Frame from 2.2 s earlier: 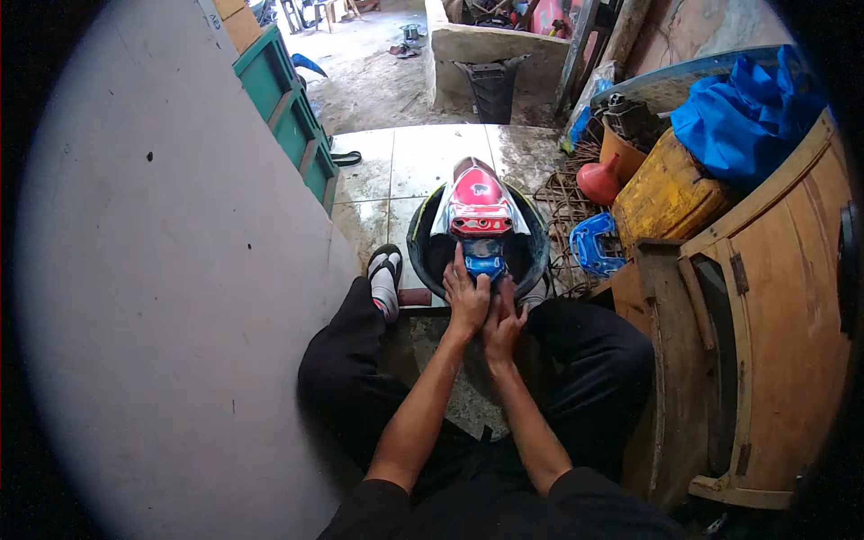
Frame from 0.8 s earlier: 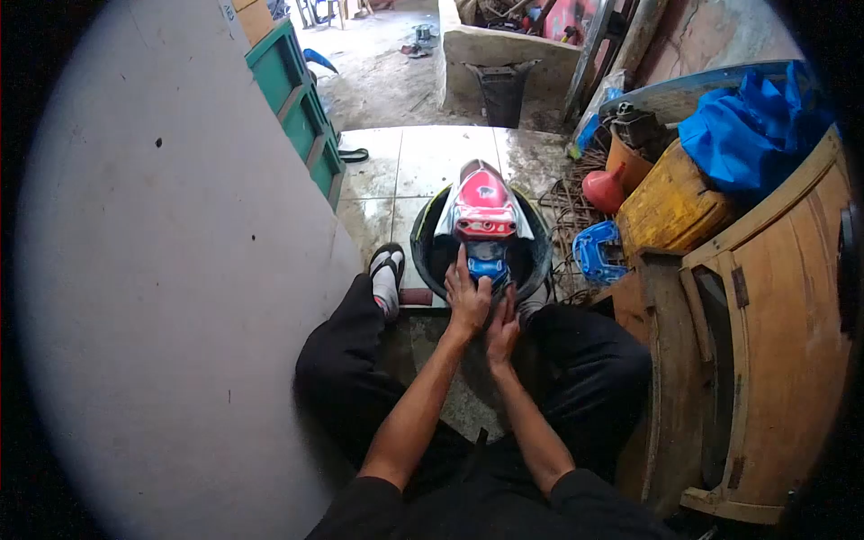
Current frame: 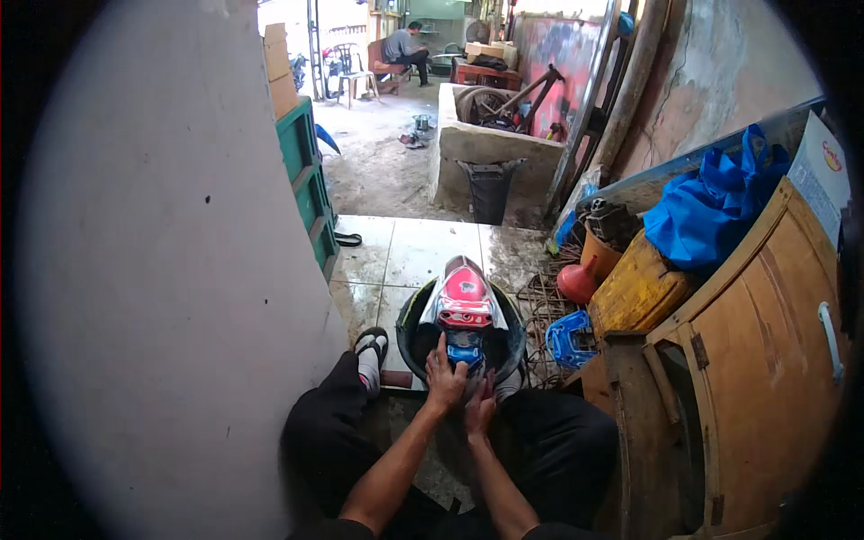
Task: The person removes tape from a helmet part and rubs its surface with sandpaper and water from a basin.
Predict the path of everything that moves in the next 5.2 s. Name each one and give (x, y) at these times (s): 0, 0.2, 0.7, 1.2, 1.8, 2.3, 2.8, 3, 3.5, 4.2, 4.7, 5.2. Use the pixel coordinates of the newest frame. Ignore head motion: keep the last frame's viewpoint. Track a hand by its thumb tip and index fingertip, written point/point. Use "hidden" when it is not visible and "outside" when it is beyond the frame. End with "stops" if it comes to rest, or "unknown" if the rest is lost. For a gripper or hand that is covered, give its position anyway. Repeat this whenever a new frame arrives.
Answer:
small piece of sandpaper: (489, 379) (486, 376) (484, 376) (487, 373) (486, 373) (485, 373) (477, 376) (478, 377) (473, 389) (483, 385) stops
right hand: (481, 382)/(489, 369) (475, 385)/(486, 369) (472, 387)/(482, 367) (474, 385)/(481, 366) (477, 384)/(483, 365) (477, 385)/(483, 367) (467, 389)/(479, 368) (465, 389)/(476, 369) (459, 397)/(471, 376) (474, 393)/(484, 375) stops

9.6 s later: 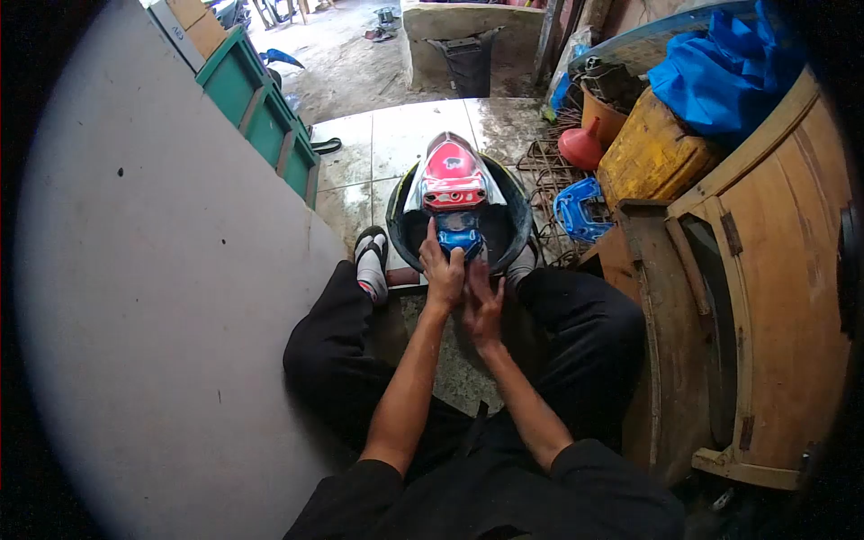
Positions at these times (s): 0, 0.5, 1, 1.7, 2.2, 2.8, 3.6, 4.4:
small piece of sandpaper: (478, 273) (466, 301) (484, 277) (484, 254) (491, 249) (478, 263) (480, 263) (492, 264)
right hand: (476, 285)/(479, 260) (461, 311)/(461, 285) (477, 290)/(485, 266) (473, 271)/(477, 244) (482, 262)/(486, 239) (471, 277)/(476, 255) (468, 279)/(474, 258) (478, 276)/(488, 253)

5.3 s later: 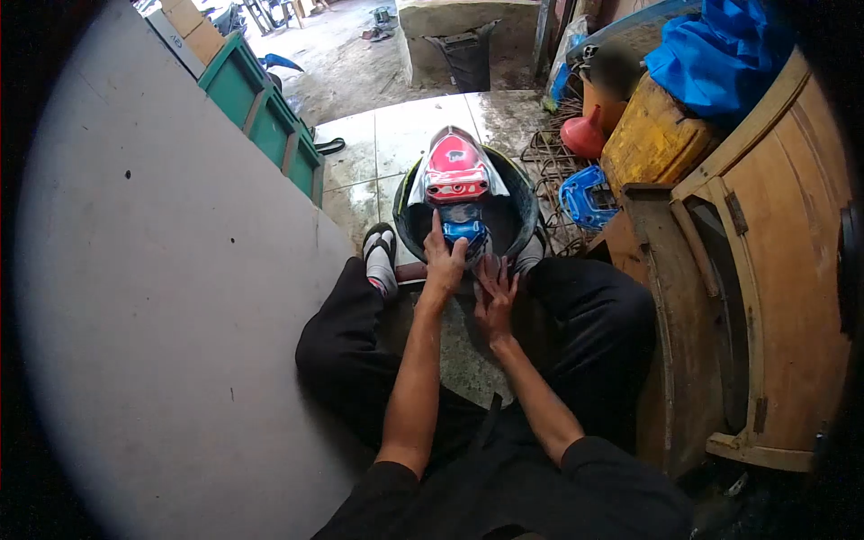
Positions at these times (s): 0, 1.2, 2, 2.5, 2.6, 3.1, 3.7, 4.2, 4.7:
small piece of sandpaper: (487, 267) (472, 290) (495, 275) (484, 272) (486, 252) (488, 247) (486, 274) (489, 266) (488, 248)
right hand: (481, 283)/(481, 260) (468, 296)/(462, 271) (476, 291)/(477, 267) (470, 292)/(477, 260) (469, 276)/(479, 243) (472, 276)/(481, 241) (467, 295)/(478, 264) (475, 284)/(482, 256) (476, 265)/(484, 238)

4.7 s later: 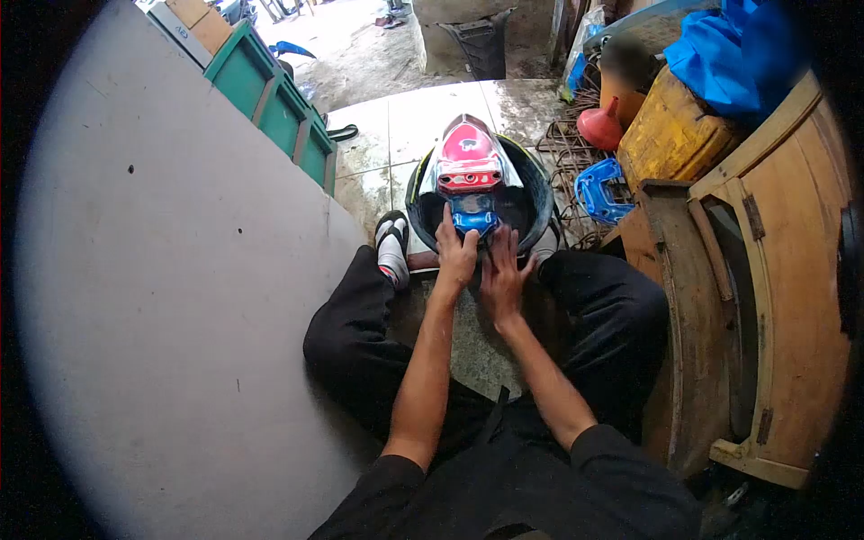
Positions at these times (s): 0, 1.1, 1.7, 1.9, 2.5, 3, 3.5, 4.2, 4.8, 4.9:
small piece of sandpaper: (501, 240) (507, 246) (508, 239) (509, 265) (510, 268) (511, 256) (506, 261) (511, 239) (515, 241) (512, 232)
right hand: (488, 257)/(497, 230) (493, 258)/(502, 234) (497, 251)/(502, 228) (499, 275)/(502, 254) (501, 278)/(504, 258) (504, 261)/(510, 244) (498, 272)/(506, 252) (501, 234)/(502, 235) (512, 233)/(506, 231) (510, 224)/(507, 224)

